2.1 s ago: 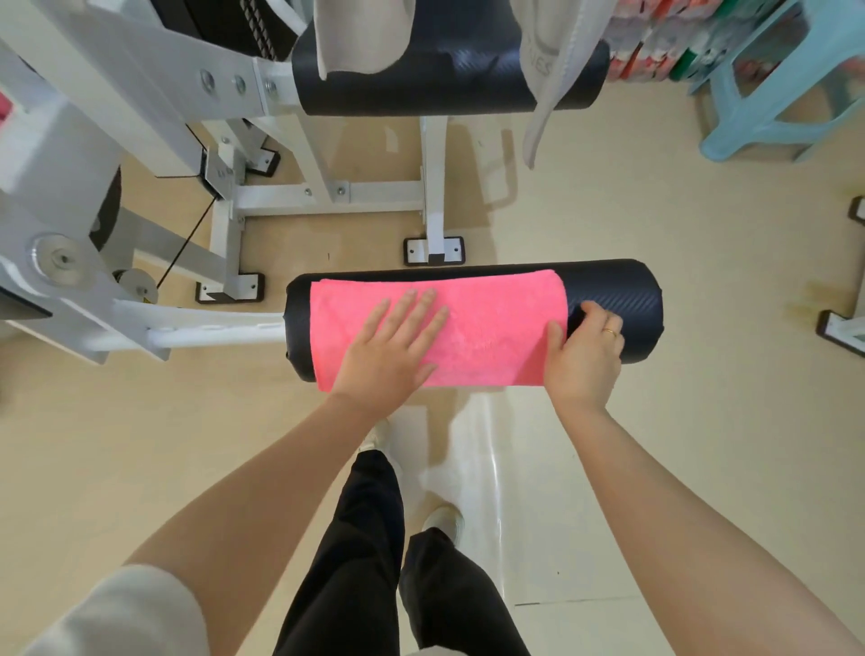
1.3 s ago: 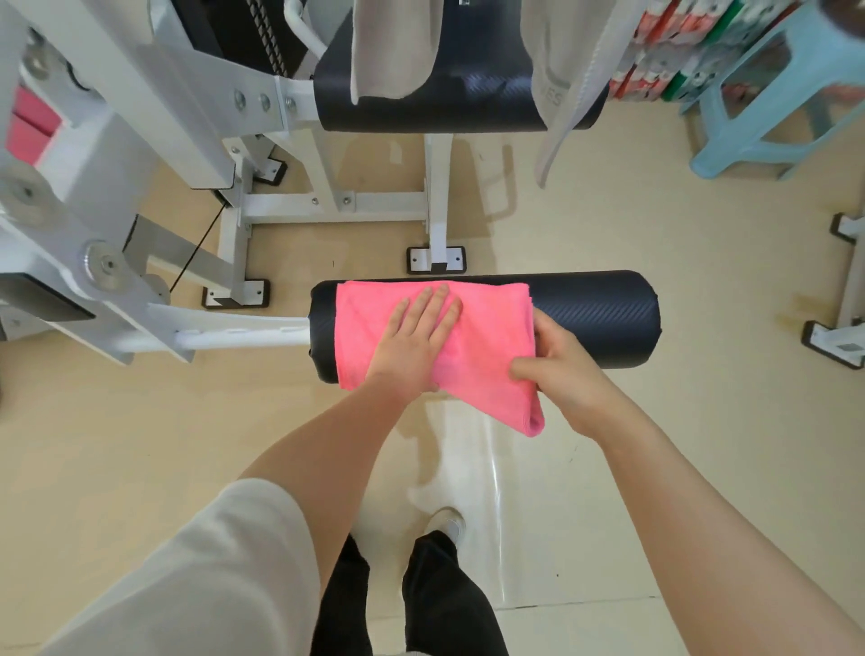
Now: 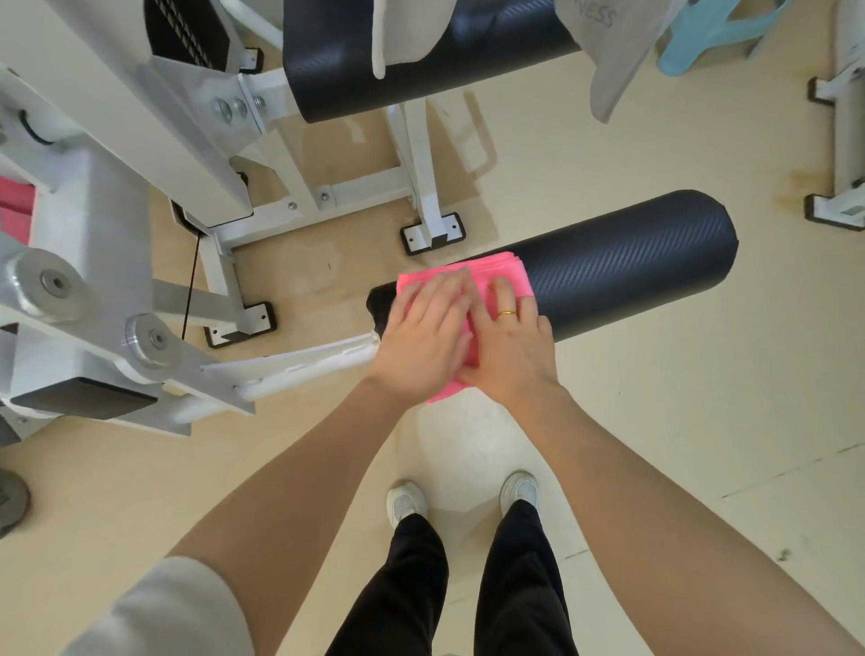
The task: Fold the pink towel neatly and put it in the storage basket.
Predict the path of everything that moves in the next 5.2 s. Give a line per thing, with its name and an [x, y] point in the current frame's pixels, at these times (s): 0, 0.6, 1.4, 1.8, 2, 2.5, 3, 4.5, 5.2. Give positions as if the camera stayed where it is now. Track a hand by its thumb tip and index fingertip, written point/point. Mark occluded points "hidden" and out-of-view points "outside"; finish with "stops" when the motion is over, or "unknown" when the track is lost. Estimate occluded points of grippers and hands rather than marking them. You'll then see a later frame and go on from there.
pink towel: [466, 318] [468, 325] outside outside outside outside outside outside outside
left hand: [459, 326]/[456, 288] [442, 388]/[432, 276] [817, 185]/[820, 216] outside outside outside outside outside outside
right hand: [451, 360]/[467, 276] [509, 314]/[533, 295] outside outside outside outside outside outside outside

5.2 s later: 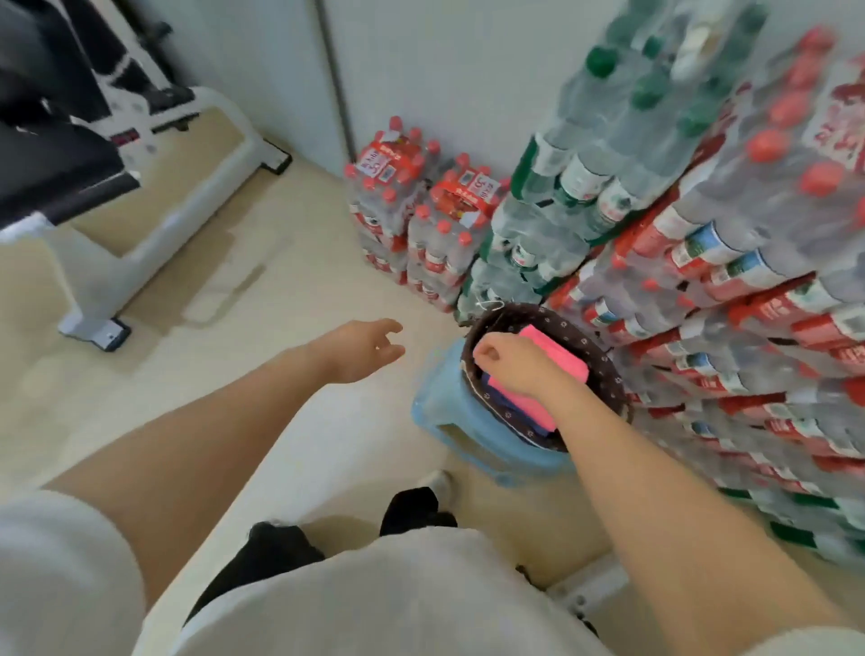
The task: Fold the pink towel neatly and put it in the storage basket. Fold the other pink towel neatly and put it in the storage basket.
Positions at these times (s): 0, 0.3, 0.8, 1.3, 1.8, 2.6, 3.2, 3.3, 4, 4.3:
left hand: [403, 346]/[403, 326] [103, 411]/[118, 384] outside outside outside outside outside outside outside outside
right hand: [485, 355]/[481, 367] [235, 376]/[242, 388] outside outside outside outside outside outside outside outside

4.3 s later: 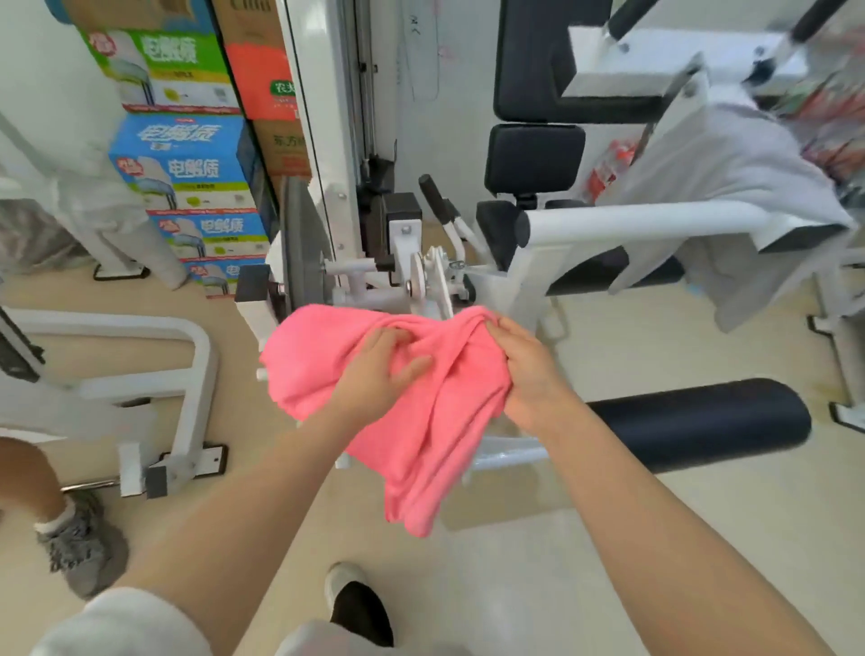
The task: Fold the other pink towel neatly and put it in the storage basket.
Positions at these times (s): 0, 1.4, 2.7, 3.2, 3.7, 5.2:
pink towel: [406, 392] [665, 470] [679, 418] [747, 368] [741, 393] [767, 415]
left hand: [431, 361]/[414, 343] [760, 431]/[723, 427] [710, 335]/[692, 317] [756, 266]/[768, 263] [783, 339]/[778, 347] [828, 325]/[825, 343]
right hand: [475, 322]/[467, 317] [738, 405]/[747, 413] [834, 353]/[845, 359] outside outside outside

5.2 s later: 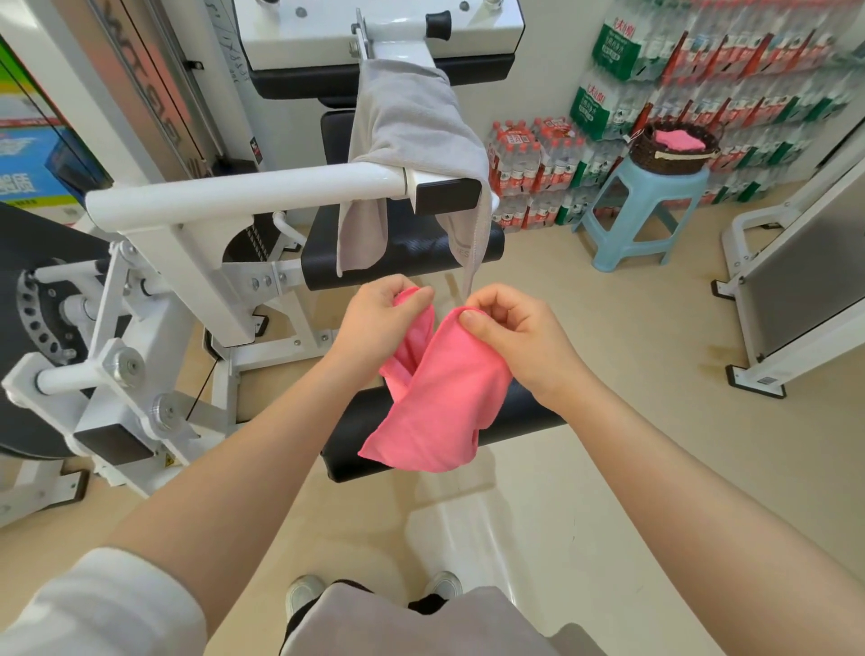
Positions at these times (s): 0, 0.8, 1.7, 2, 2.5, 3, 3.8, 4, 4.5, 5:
pink towel: [439, 390] [444, 371] [381, 353] [391, 356] [390, 345] [406, 333] [452, 419] [439, 391] [441, 409] [441, 413]
left hand: [428, 287]/[425, 307] [427, 280]/[449, 288] [281, 259]/[297, 262] [283, 271]/[303, 275] [282, 268]/[300, 272] [284, 255]/[301, 259] [365, 335]/[376, 342] [362, 331]/[368, 340] [372, 388]/[361, 377] [377, 437]/[357, 446]
right hand: [458, 317]/[462, 319] [447, 332]/[459, 339] [536, 370]/[527, 352] [521, 305]/[528, 316] [546, 352]/[548, 338] [529, 277]/[544, 282] [537, 343]/[536, 343] [512, 336]/[511, 334] [534, 387]/[527, 384] [515, 439]/[516, 439]

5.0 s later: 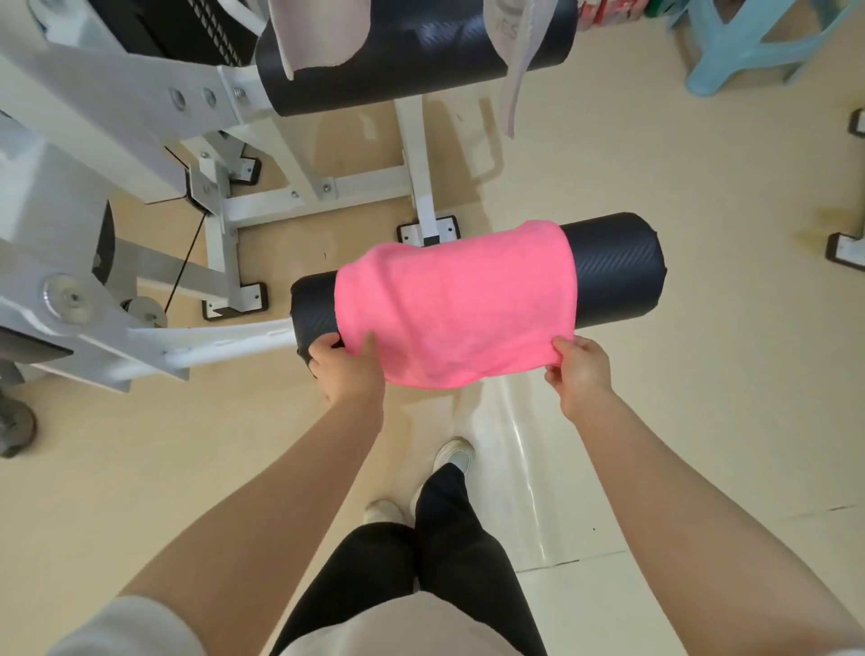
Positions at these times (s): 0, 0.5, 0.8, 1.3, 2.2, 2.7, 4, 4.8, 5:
pink towel: [457, 304] [467, 311] [456, 316] [462, 322] [466, 329] [461, 327] [459, 139] [463, 319] [464, 299]
left hand: [369, 333]/[346, 342] [391, 328]/[424, 354] [382, 353]/[397, 347] [371, 362]/[381, 355] [361, 365]/[361, 372] [356, 351]/[371, 353] [263, 77]/[263, 71] [342, 366]/[361, 358] [369, 324]/[367, 340]
right hand: [553, 341]/[555, 341] [600, 333]/[607, 334] [599, 326]/[593, 328] [607, 377]/[605, 368] [625, 405]/[615, 379] [610, 379]/[599, 360] [716, 95]/[714, 52] [621, 367]/[610, 364] [610, 313]/[593, 318]

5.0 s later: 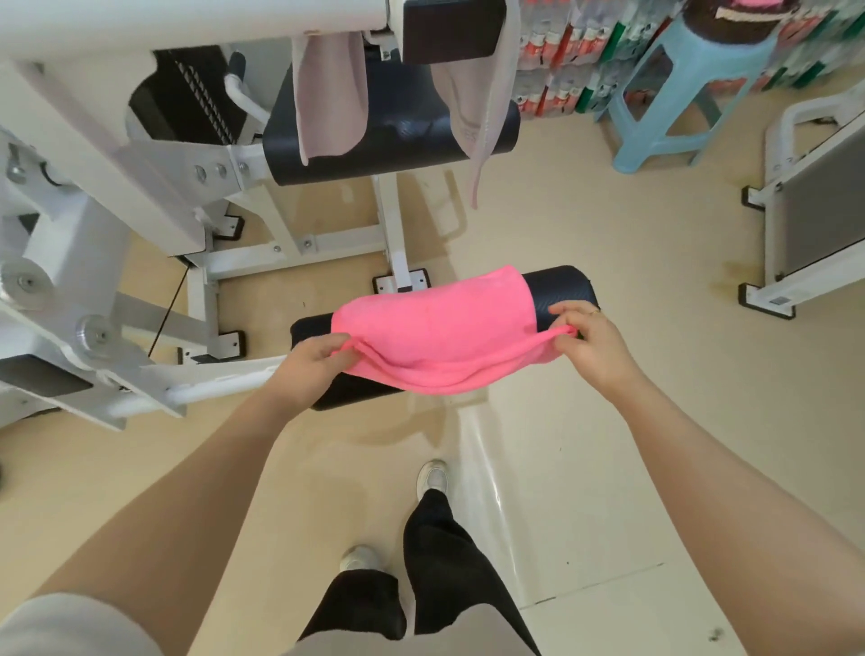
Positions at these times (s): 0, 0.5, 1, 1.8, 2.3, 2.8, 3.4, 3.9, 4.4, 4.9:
pink towel: [443, 331] [435, 316] [437, 332] [437, 335] [435, 336] [437, 338] [433, 339] [387, 341] [376, 343] [377, 344]
left hand: [366, 352]/[362, 368] [327, 283]/[344, 299] [340, 346]/[346, 349] [339, 300]/[343, 309] [416, 354]/[397, 323] [408, 386]/[378, 315] [444, 376]/[436, 290] [358, 327]/[365, 306] [331, 326]/[334, 313] [371, 388]/[346, 302]
right hand: [557, 340]/[544, 344] [524, 262]/[514, 269] [535, 311]/[533, 323] [526, 277]/[528, 294] [418, 344]/[415, 305] [526, 322]/[541, 312] [504, 330]/[494, 322] [379, 330]/[376, 308] [401, 337]/[396, 300] [393, 337]/[439, 303]

